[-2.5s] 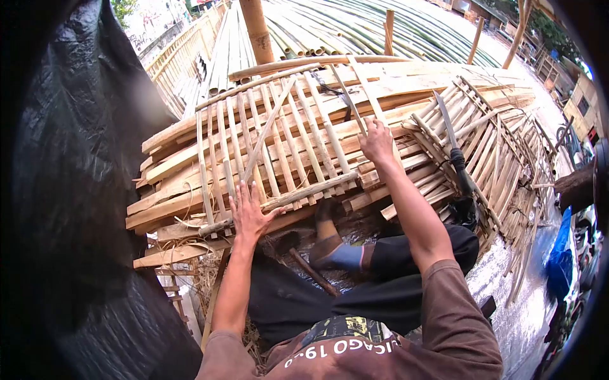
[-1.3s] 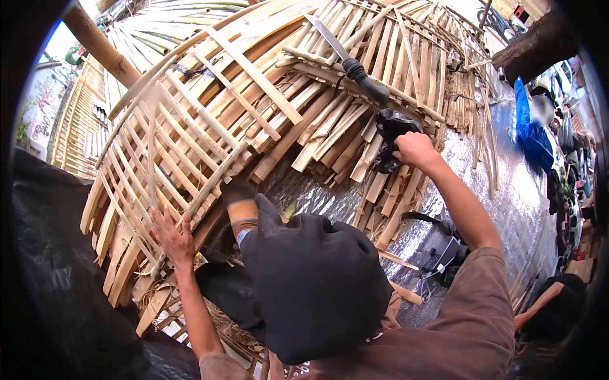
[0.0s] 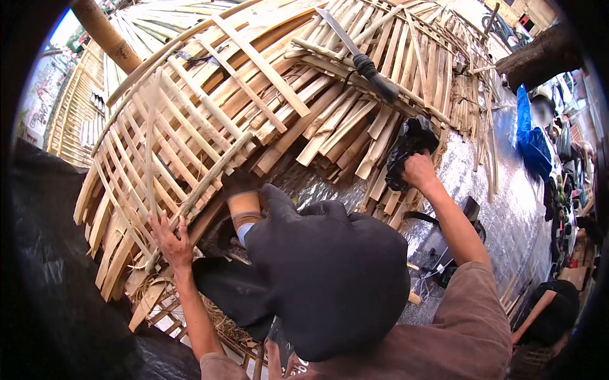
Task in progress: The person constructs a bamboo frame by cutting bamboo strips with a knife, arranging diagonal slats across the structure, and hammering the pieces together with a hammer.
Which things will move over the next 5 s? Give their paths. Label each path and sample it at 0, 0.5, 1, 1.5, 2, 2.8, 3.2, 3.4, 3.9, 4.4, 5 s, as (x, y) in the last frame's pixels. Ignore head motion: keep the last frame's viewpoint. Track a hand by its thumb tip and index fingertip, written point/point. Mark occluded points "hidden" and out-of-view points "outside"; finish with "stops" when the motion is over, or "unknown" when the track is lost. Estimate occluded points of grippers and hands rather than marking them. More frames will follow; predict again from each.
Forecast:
black plastic bag: (410, 148) (409, 148) (411, 152) (411, 149) (394, 129) stops
left hand: (180, 221)/(162, 212) (180, 229)/(163, 219) (177, 226)/(161, 216) (101, 265)/(87, 212) unknown
right hand: (402, 175)/(410, 172) (405, 174)/(409, 168) (395, 174)/(404, 169) (403, 168)/(410, 163) (379, 170)/(378, 163) (337, 182)/(336, 175) (332, 184)/(331, 177) (330, 183)/(329, 177) (326, 186)/(325, 179) stops

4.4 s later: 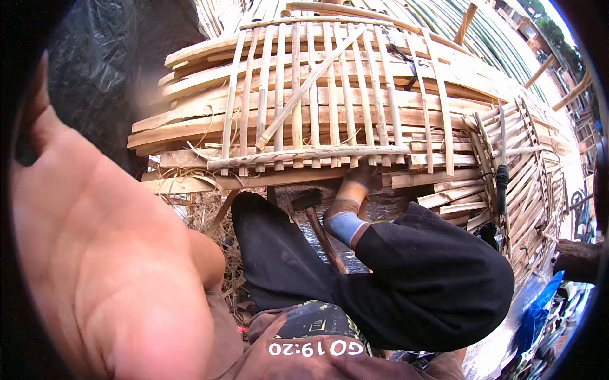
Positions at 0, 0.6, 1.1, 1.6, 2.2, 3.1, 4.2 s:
right hand: (421, 234)/(423, 229) (422, 234)/(423, 229) (423, 234)/(423, 230) (443, 245)/(444, 242) (527, 212)/(527, 209) (315, 168)/(321, 162) (494, 162)/(509, 151)

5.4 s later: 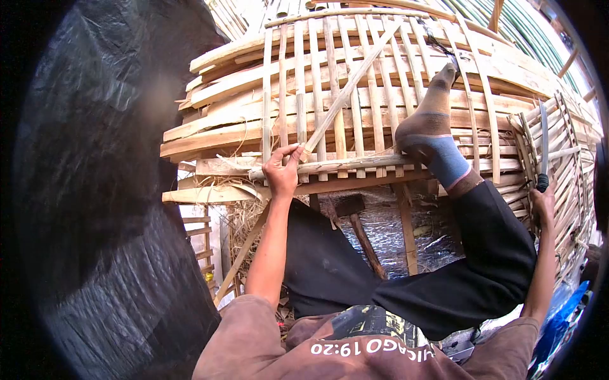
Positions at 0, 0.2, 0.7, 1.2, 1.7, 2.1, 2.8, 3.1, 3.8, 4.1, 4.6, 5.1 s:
machete with black wrapped handle: (543, 169) (547, 166) (529, 123) (394, 165) (397, 166) (393, 165) (392, 167) (391, 167) (387, 165) (377, 169) (363, 177) (349, 193)
left hand: (299, 149)/(295, 145) (299, 149)/(294, 145) (306, 149)/(302, 146) (306, 150)/(301, 148) (306, 149)/(301, 147) (313, 152)/(309, 152) (310, 151)/(308, 149) (299, 146)/(296, 145) stops
right hand: (532, 187)/(551, 175) (542, 184)/(556, 176) (519, 155)/(529, 137) (419, 220)/(420, 195) (419, 223)/(421, 200) (415, 224)/(418, 200) (413, 224)/(417, 198) (413, 225)/(416, 201) (409, 226)/(413, 198) (401, 228)/(405, 200) (390, 234)/(393, 205) (362, 283)/(374, 242)

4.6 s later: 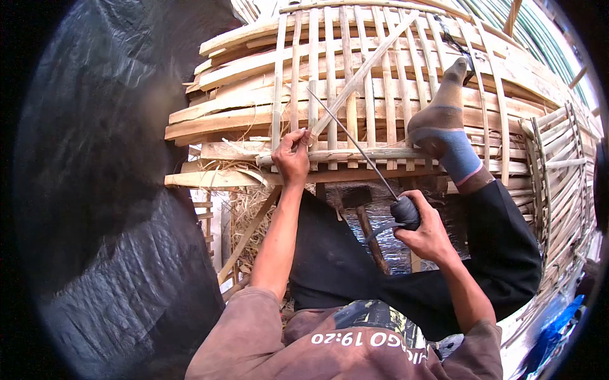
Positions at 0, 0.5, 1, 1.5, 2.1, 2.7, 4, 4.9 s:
machete with black wrapped handle: (374, 169) (359, 188) (361, 173) (369, 153) (344, 169) (353, 167) (522, 144) (522, 144)
wooden-handled hammer: (368, 230) (368, 230) (368, 230) (368, 230) (368, 230) (368, 230) (368, 230) (491, 235)
bamboo brace strip: (359, 76) (353, 81) (353, 83) (345, 95) stops
left hand: (308, 132)/(303, 132) (309, 131)/(303, 131) (309, 131)/(303, 131) (306, 131)/(303, 131) (311, 134)/(291, 124) (308, 134)/(292, 125) (306, 133)/(301, 131) (311, 133)/(305, 134)
right hand: (399, 229)/(403, 200) (371, 277)/(386, 236) (368, 261)/(380, 227) (374, 230)/(386, 198) (357, 236)/(368, 204) (358, 227)/(373, 198) (428, 212)/(433, 182) (497, 268)/(504, 255)

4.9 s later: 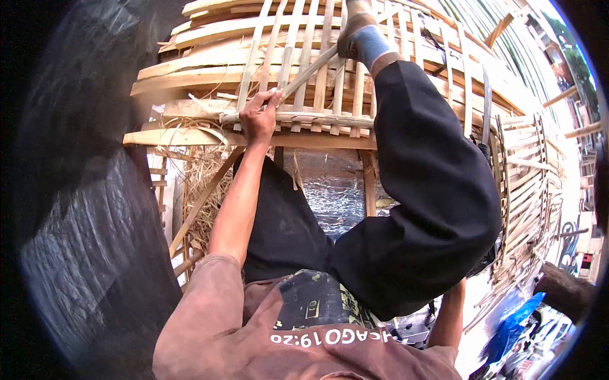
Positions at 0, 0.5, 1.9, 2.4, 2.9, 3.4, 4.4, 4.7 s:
wooden-handled hammer: (451, 207) (521, 212) (315, 128) (322, 131) (305, 128) (310, 123) (302, 132) (304, 133)
left hand: (280, 93)/(274, 93) (279, 95)/(273, 94) (278, 95)/(273, 93) (278, 95)/(273, 94) (281, 99)/(263, 84) (279, 96)/(263, 87) (277, 97)/(265, 92) (279, 96)/(266, 92)
right hand: (459, 239)/(465, 228) (492, 212)/(500, 194) (314, 152)/(322, 140) (316, 155)/(324, 146) (301, 146)/(310, 138) (300, 137)/(307, 125) (295, 152)/(303, 151) (296, 154)/(303, 151)

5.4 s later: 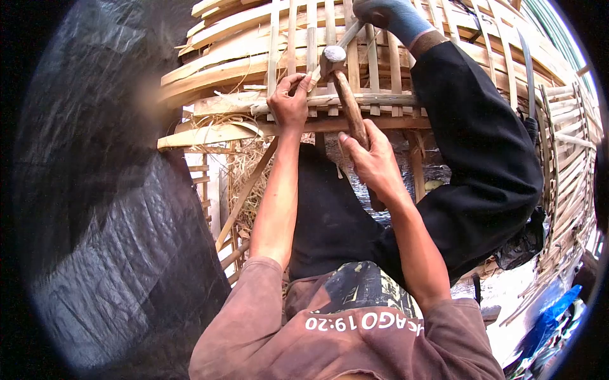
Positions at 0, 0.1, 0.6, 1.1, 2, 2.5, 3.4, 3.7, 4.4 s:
wooden-handled hammer: (353, 116) (354, 115) (352, 111) (340, 106) (333, 107) (333, 106) (375, 111) (379, 104) (382, 87)
left hand: (308, 76)/(302, 76) (308, 76)/(302, 75) (309, 77)/(302, 76) (311, 79)/(305, 76) (310, 80)/(304, 79) (312, 79)/(304, 78) (311, 79)/(305, 78) (310, 78)/(307, 77) (314, 65)/(310, 65)
right hand: (343, 137)/(350, 133) (346, 134)/(353, 129) (344, 132)/(352, 128) (337, 125)/(346, 117) (333, 125)/(340, 111) (333, 124)/(339, 110) (357, 119)/(366, 107) (359, 110)/(370, 101) (363, 93)/(369, 91)

